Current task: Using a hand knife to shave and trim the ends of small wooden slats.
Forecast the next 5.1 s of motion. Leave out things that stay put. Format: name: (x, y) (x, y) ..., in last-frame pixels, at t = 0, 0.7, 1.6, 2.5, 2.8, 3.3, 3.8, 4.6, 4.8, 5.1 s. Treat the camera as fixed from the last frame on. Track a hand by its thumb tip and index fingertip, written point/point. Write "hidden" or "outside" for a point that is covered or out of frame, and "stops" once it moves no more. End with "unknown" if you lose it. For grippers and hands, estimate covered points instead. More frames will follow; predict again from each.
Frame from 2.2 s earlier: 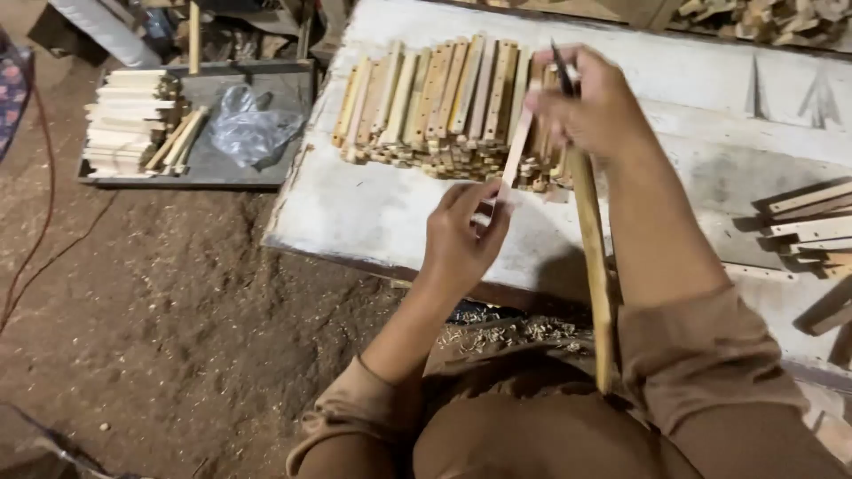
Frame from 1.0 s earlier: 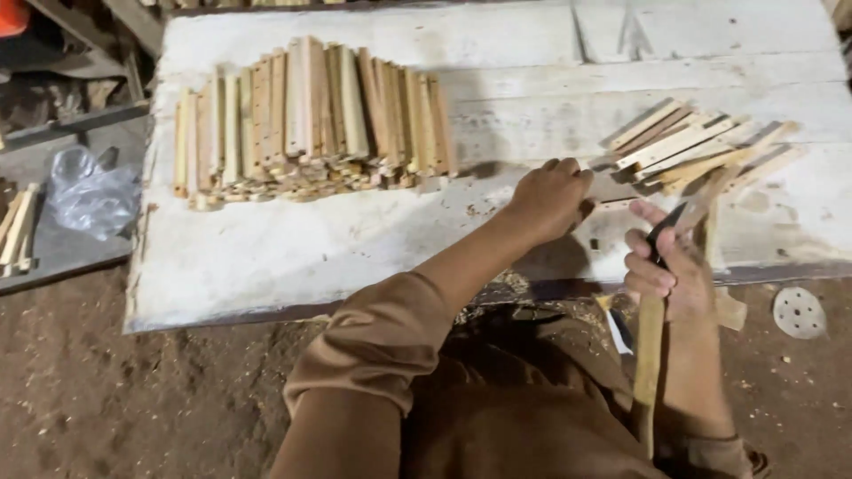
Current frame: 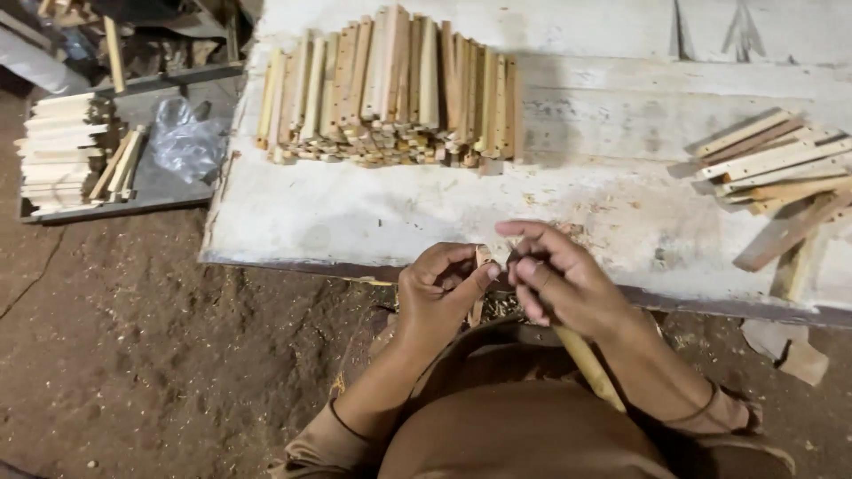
long wooden-handled knife: (566, 333) (560, 325) (544, 337) (536, 339) (540, 334) (541, 337) (537, 340) (538, 341) (557, 328) (542, 333)
pale drilled wooden slat: (481, 277) (471, 279) (463, 267) (467, 263) (466, 260) (464, 255) (463, 260) (459, 257) (452, 268) (441, 268)
left hand: (491, 268)/(479, 254) (492, 276)/(480, 257) (479, 267)/(470, 264) (474, 265)/(471, 272) (474, 264)/(471, 274) (468, 256)/(478, 268) (471, 261)/(480, 279) (459, 254)/(476, 275) (445, 263)/(482, 287) (378, 236)/(416, 255)
right hand: (522, 257)/(499, 226) (519, 251)/(499, 226) (503, 274)/(479, 250) (493, 279)/(475, 254) (497, 273)/(475, 252) (502, 271)/(477, 241) (498, 279)/(478, 260) (498, 281)/(479, 255) (521, 258)/(503, 234) (495, 279)/(484, 264)

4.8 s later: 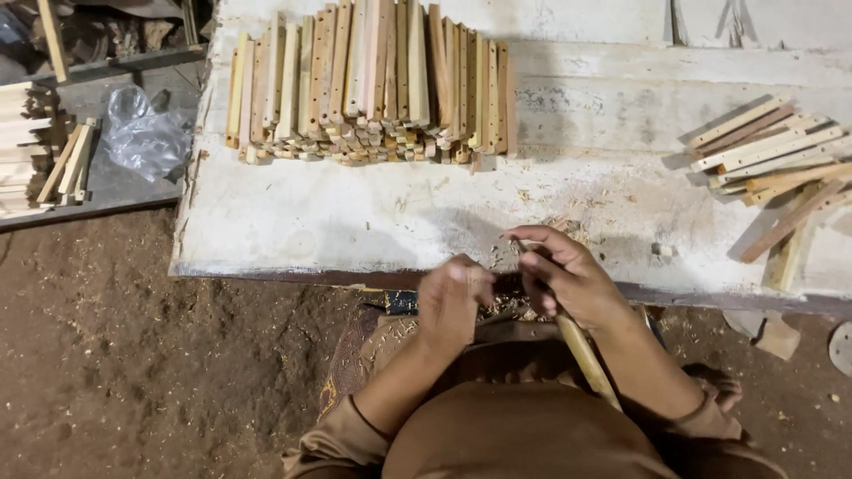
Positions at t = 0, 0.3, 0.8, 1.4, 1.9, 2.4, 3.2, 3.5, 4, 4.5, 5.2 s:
long wooden-handled knife: (567, 326) (551, 330) (571, 324) (562, 339) (589, 314) (558, 342) (575, 327) (561, 341) (563, 338) (571, 331) (560, 346)
pale drilled wooden slat: (466, 275) (454, 274) (514, 271) (502, 257) (502, 265) (492, 261) (485, 258) (490, 261) (503, 267) (520, 288) (496, 267)
left hand: (451, 263)/(491, 287) (379, 236)/(421, 255) (515, 282)/(515, 272) (499, 263)/(500, 239) (510, 270)/(507, 251) (495, 264)/(496, 258) (476, 253)/(499, 255) (493, 257)/(494, 252) (507, 274)/(497, 273) (527, 295)/(516, 292) (502, 273)/(497, 274)
right hand: (529, 254)/(510, 228) (501, 275)/(488, 260) (518, 259)/(505, 224) (522, 277)/(508, 247) (556, 233)/(538, 208) (521, 275)/(501, 240) (545, 255)/(526, 225) (525, 275)/(501, 243) (530, 270)/(507, 248) (534, 258)/(511, 237) (523, 280)/(504, 252)

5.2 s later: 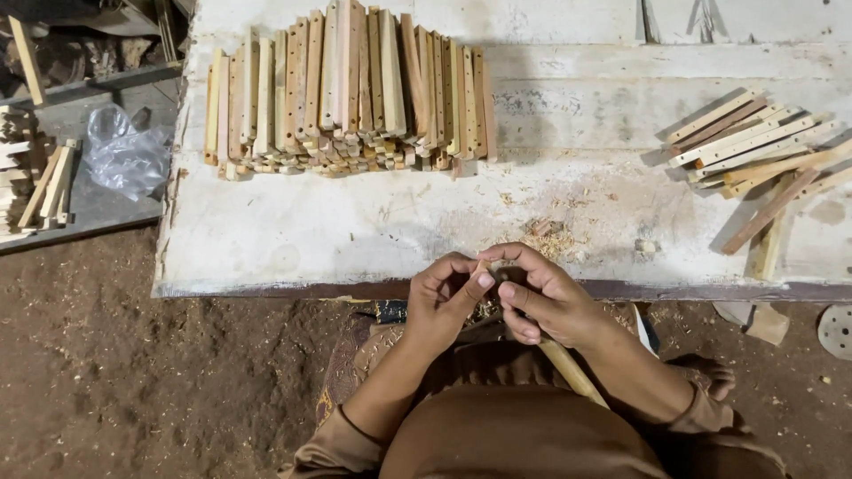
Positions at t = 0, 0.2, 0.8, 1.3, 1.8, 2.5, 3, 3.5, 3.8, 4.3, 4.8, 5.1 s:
long wooden-handled knife: (547, 346) (548, 345) (532, 296) (419, 120) (582, 235) (797, 292) (735, 267) (825, 227) (831, 231) (845, 258) outside (797, 315)
pale drilled wooden slat: (481, 271) (479, 275) (449, 241) (312, 78) hidden hidden hidden hidden hidden hidden hidden hidden
bunch of loose drilled slats: (745, 142) (745, 142) (745, 142) (745, 142) (745, 142) (776, 129) (706, 142) (659, 156) stops
yellowish drilled wooden slat: hidden hidden hidden hidden hidden hidden outside (807, 142) (812, 144) (786, 179) (755, 153) (726, 164)
left hand: (486, 277)/(482, 278) (486, 277)/(482, 282) (445, 267)/(426, 223) (322, 140)/(323, 135) (447, 153)/(441, 135) (769, 166)/(779, 109) (734, 173)/(704, 124) (743, 243)/(741, 243) (729, 210)/(742, 202) (750, 239)/(766, 238) (779, 224)/(767, 233) (767, 114)/(776, 84)
right hand: (508, 283)/(488, 256) (508, 285)/(486, 264) (459, 220)/(455, 179) (306, 16)/outside (500, 143)/(482, 103) (838, 175)/outside (750, 153)/(766, 138) (830, 152)/outside (831, 169)/outside (820, 163)/outside outside outside

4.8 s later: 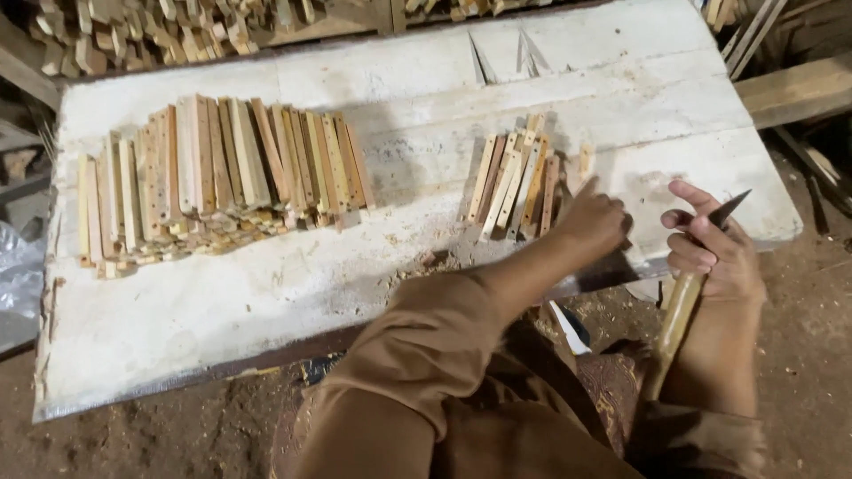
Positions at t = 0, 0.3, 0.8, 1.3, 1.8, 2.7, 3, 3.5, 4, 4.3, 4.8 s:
long wooden-handled knife: (683, 295) (626, 312) (484, 348) (437, 374) (444, 369) (440, 379) (445, 376) (449, 367) (439, 379) stops
yellowish drilled wooden slat: (586, 173) (563, 187) stops
cream drilled wooden slat: hidden (535, 158) (353, 285) (352, 305) (360, 302) (366, 309) (364, 315) (348, 313) (362, 313) stops
left hand: (616, 230)/(611, 239) (554, 151)/(555, 126) (360, 295)/(360, 284) (348, 312)/(341, 287) (354, 310)/(350, 284) (365, 316)/(368, 307) (367, 316)/(366, 317) (336, 317)/(362, 308) (358, 316)/(362, 312) (362, 319)/(364, 316) (366, 319)/(365, 318)
right hand: (697, 224)/(682, 184) (674, 238)/(645, 209) (442, 276)/(418, 242) (384, 314)/(367, 283) (395, 309)/(374, 286) (389, 322)/(369, 298) (396, 317)/(374, 302) (402, 302)/(381, 279) (390, 322)/(367, 297) stops

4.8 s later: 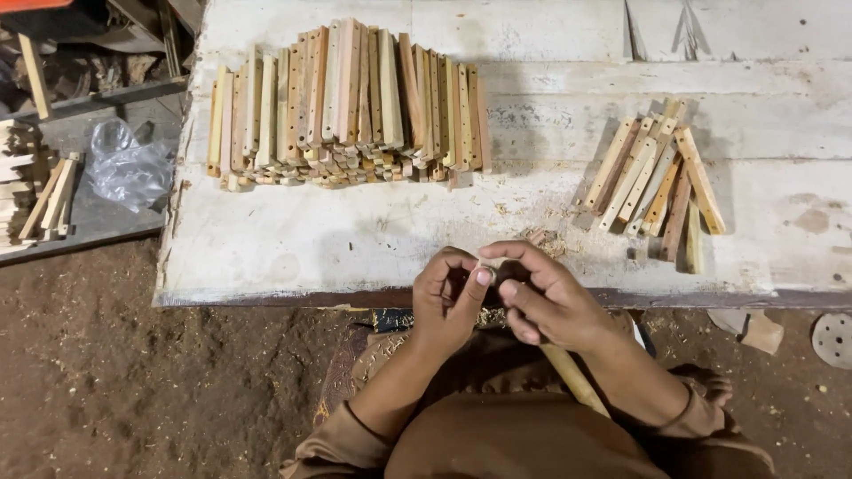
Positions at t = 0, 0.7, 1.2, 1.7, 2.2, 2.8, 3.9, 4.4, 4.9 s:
long wooden-handled knife: (549, 347) (554, 342) (546, 346) (552, 335) (567, 334) (557, 352) (554, 355) (552, 356) (569, 331)
cream drilled wooden slat: (482, 269) (480, 264) (476, 272) (447, 276) (505, 323) (499, 268) (491, 274) (490, 278) (505, 290)
left hand: (483, 273)/(480, 271) (472, 261)/(484, 269) (477, 270)/(479, 281) (386, 251)/(423, 274) (518, 305)/(514, 255) (491, 281)/(496, 255) (491, 282)/(486, 276) (494, 284)/(483, 278) (507, 288)/(507, 293)
right hand: (511, 281)/(487, 251) (513, 275)/(491, 245) (503, 283)/(484, 265) (501, 269)/(490, 256) (515, 286)/(511, 248) (522, 292)/(506, 260) (517, 293)/(497, 260) (514, 292)/(496, 262) (534, 257)/(517, 236)

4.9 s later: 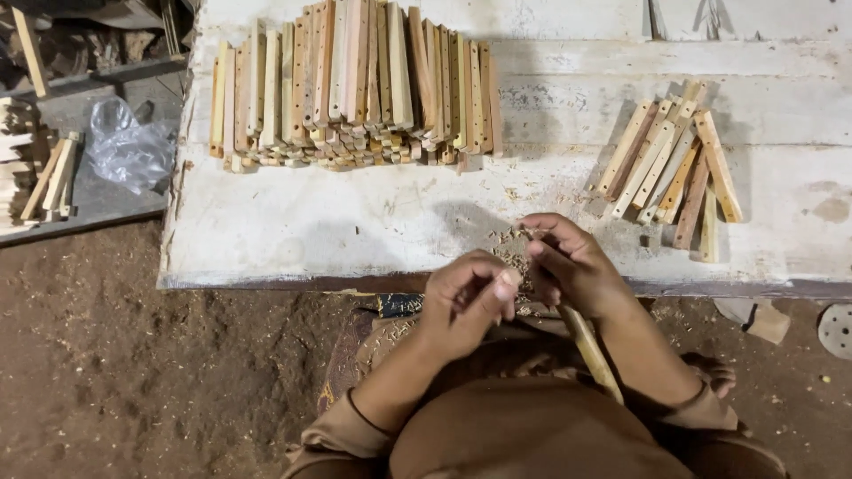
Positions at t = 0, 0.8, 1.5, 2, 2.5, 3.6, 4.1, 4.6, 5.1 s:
long wooden-handled knife: (572, 319) (555, 344) (556, 339) (559, 337) (553, 342) (573, 256) (471, 121) (599, 241) (694, 349)
cream drilled wooden slat: (509, 278) (492, 267) (489, 264) (483, 259) (484, 262) (484, 212) (354, 65) hidden hidden
left hand: (510, 277)/(510, 281) (496, 275)/(486, 269) (494, 267)/(487, 264) (473, 255)/(490, 259) (487, 263)/(484, 269) (469, 267)/(458, 238) (381, 117)/(373, 118) (498, 148)/(485, 144) (676, 147)/(666, 138)
right hand: (537, 244)/(520, 222) (516, 280)/(498, 256) (516, 271)/(499, 252) (519, 269)/(499, 240) (511, 278)/(492, 250) (507, 164)/(510, 106) (372, 12)/outside (529, 114)/(519, 77) (706, 244)/(680, 219)

